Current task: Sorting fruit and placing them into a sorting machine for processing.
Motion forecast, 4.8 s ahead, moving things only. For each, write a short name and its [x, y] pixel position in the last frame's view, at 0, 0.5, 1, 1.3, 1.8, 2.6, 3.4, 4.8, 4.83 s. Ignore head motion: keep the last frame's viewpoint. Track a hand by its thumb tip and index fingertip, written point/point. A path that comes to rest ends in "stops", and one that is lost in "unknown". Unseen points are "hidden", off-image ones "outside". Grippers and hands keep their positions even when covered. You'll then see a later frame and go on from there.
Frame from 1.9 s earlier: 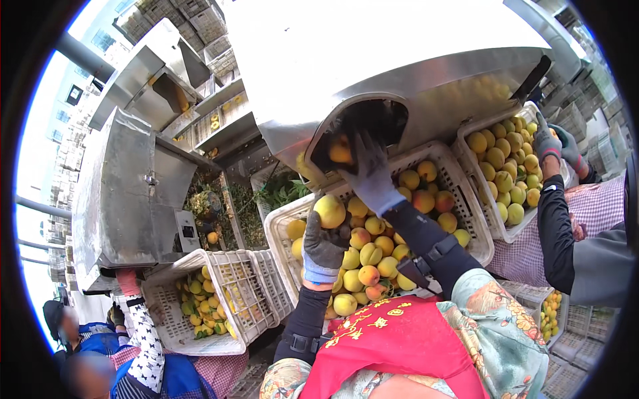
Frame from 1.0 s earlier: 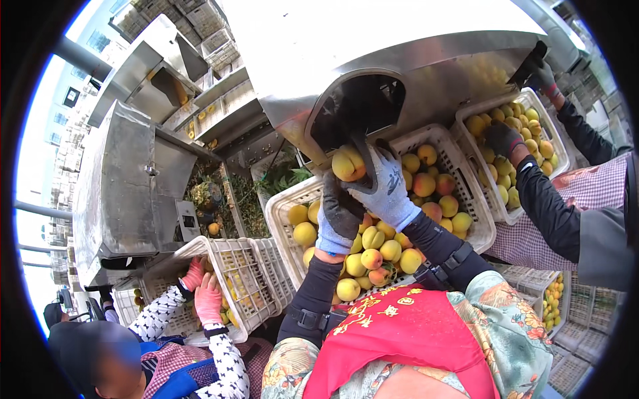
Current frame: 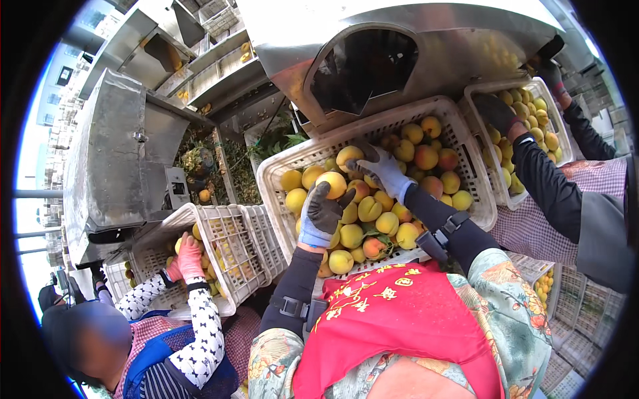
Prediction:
yellow peach: [349, 159] [355, 142] [346, 68] hidden hidden hidden hidden hidden hidden
yellow peach with red blush: [330, 186] [319, 157] [328, 159] [326, 159] [346, 153] hidden hidden hidden hidden
pale yellow peach: hidden hidden hidden hidden hidden hidden [334, 186] [327, 165] [328, 164]
yellow-orange peach: hidden hidden hidden hidden hidden [372, 157] [372, 154] [346, 98] [343, 91]
left hand: [326, 187]/[332, 175] [295, 160]/[322, 143] [305, 166]/[321, 146] [309, 157]/[334, 144] [322, 148]/[351, 133] [365, 220]/[382, 197] [334, 193]/[336, 172] [321, 173]/[322, 149] [320, 173]/[323, 151]
right hand: [354, 164]/[357, 146] [351, 168]/[362, 120] [342, 86]/[359, 51] [338, 167]/[333, 133] [348, 176]/[353, 127] [348, 85]/[357, 54] [378, 180]/[364, 168] [342, 110]/[363, 76] [341, 106]/[360, 72]

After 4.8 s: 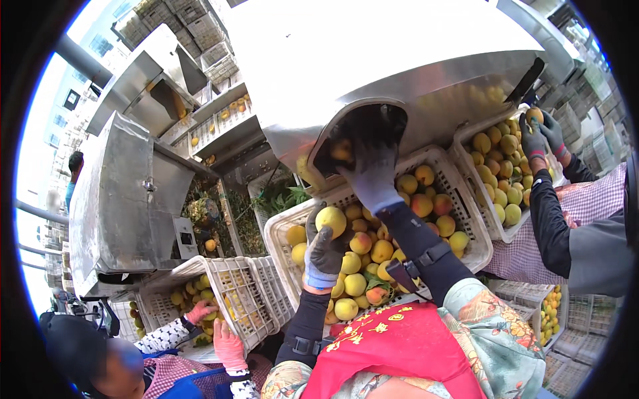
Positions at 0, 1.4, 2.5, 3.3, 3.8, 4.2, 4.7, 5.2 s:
pale yellow peach: [330, 221] [346, 130] hidden hidden hidden hidden hidden hidden
yellow peach: hidden hidden [367, 218] [344, 126] hidden hidden hidden hidden
yellow peach with red blush: hidden hidden [338, 225] [341, 210] [349, 179] hidden hidden hidden
large yellow peach: hidden hidden hidden hidden hidden hidden [362, 245] [335, 232]
left hand: [323, 230]/[326, 208] [370, 253]/[378, 230] [316, 224]/[342, 211] [335, 214]/[346, 203] [334, 204]/[349, 202] [354, 273]/[368, 255] [371, 257]/[360, 230] [324, 240]/[345, 213]
right hand: [340, 165]/[356, 132] [350, 148]/[356, 115] [359, 239]/[372, 191] [341, 143]/[361, 106] [345, 201]/[357, 154] [345, 146]/[357, 110] [403, 236]/[389, 216] [360, 241]/[365, 198]

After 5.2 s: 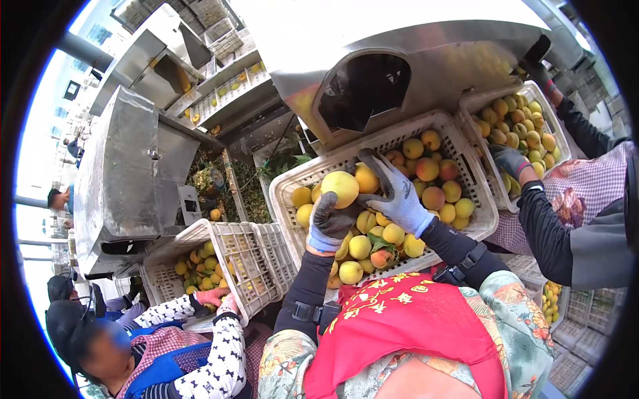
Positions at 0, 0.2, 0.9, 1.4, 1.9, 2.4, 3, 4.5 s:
yellow-orange peach: [365, 179] [363, 171] [348, 121] hidden hidden hidden hidden hidden
large yellow peach: [339, 189] [327, 189] [326, 181] [343, 170] [354, 168] [356, 132] hidden hidden
left hand: [328, 195]/[349, 171] [311, 199]/[340, 165] [323, 183]/[321, 164] [321, 165]/[349, 158] [341, 179]/[349, 158] [338, 161]/[350, 158] [399, 256]/[407, 227] [312, 178]/[329, 161]
right hand: [365, 200]/[369, 156] [366, 197]/[369, 147] [343, 137]/[365, 100] [343, 194]/[341, 147] [354, 197]/[363, 142] [352, 155]/[369, 109] [413, 181]/[416, 149] [344, 142]/[374, 100]

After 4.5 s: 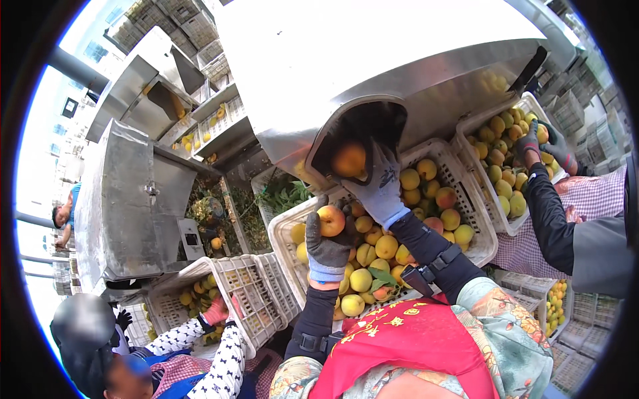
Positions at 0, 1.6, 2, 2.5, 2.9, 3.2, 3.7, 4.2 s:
red-blushed peach: hidden [372, 206] [363, 194] [349, 163] hidden hidden hidden hidden
yellow peach with red blush: hidden hidden hidden hidden [342, 235] [349, 218] [346, 152] hidden
yellow peach: hidden hidden hidden hidden [343, 260] [339, 244] [342, 241] [332, 212]
left hand: [311, 219]/[326, 199] [350, 300]/[342, 270] [350, 298]/[333, 276] [351, 298]/[336, 275] [333, 230]/[347, 231] [340, 223]/[343, 208] [316, 215]/[342, 212] [314, 209]/[337, 193]
right hand: [341, 182]/[369, 136] [373, 212]/[372, 194] [367, 211]/[366, 173] [348, 181]/[361, 140] [343, 143]/[352, 110] [351, 241]/[345, 194] [346, 170]/[356, 132] [343, 226]/[332, 182]

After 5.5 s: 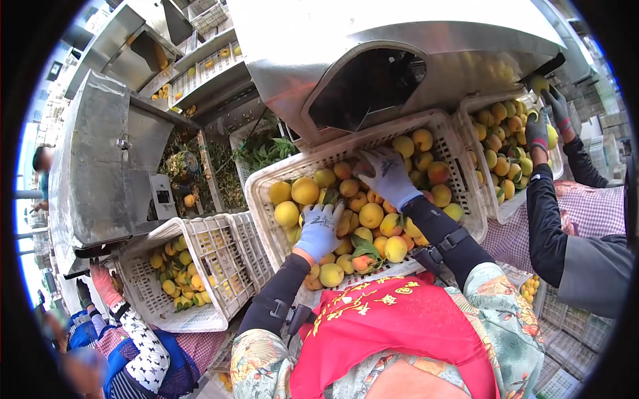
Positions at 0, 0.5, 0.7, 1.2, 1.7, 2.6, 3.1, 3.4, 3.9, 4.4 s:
yellow peach with stem: [362, 168] [350, 165] [353, 146] [349, 124] [346, 76] hidden hidden hidden hidden hidden
large yellow peach: hidden [319, 179] [318, 164] [309, 176] [324, 169] [341, 114] hidden hidden hidden hidden
pale blushed peach: hidden hidden hidden hidden hidden hidden hidden [359, 180] [352, 162] [348, 113]
yellow peach: hidden hidden hidden hidden hidden hidden hidden [316, 218] [317, 173] [317, 178]
left hand: [341, 236]/[342, 205] [300, 178]/[330, 161] [297, 167]/[320, 148] [287, 178]/[308, 165] [293, 164]/[327, 159] [327, 221]/[317, 198] [317, 226]/[324, 207] [320, 222]/[321, 202] [291, 173]/[325, 151] [296, 177]/[318, 164]
right hand: [360, 173]/[361, 151] [354, 193]/[361, 147] [351, 174]/[371, 123] [341, 143]/[370, 106] [340, 90]/[370, 58] [331, 130]/[363, 98] [348, 195]/[352, 175] [357, 186]/[359, 171] [349, 187]/[362, 140] [343, 130]/[364, 96]

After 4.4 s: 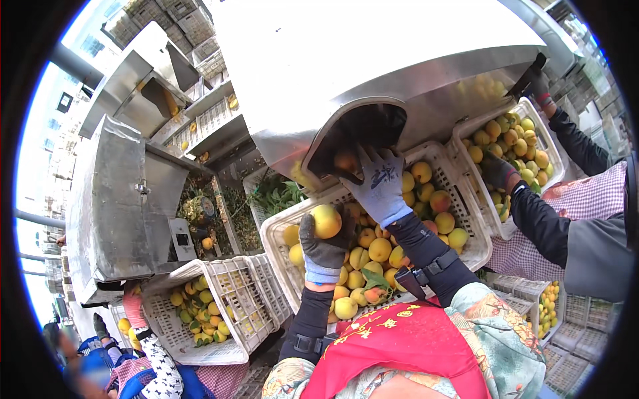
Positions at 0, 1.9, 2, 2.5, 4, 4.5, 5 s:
large orange-blushed peach: hidden [322, 229] [327, 228] [319, 234] [320, 220] [347, 170] hidden
left hand: [305, 222]/[324, 208] [332, 239]/[314, 212] [339, 235]/[315, 211] [308, 241]/[327, 215] [296, 211]/[321, 201] [321, 200]/[340, 189] [382, 260]/[395, 243]
right hand: [343, 176]/[358, 142] [347, 216]/[356, 205] [346, 219]/[356, 205] [344, 242]/[339, 207] [338, 235]/[331, 182] [348, 193]/[368, 143] [362, 143]/[374, 114]

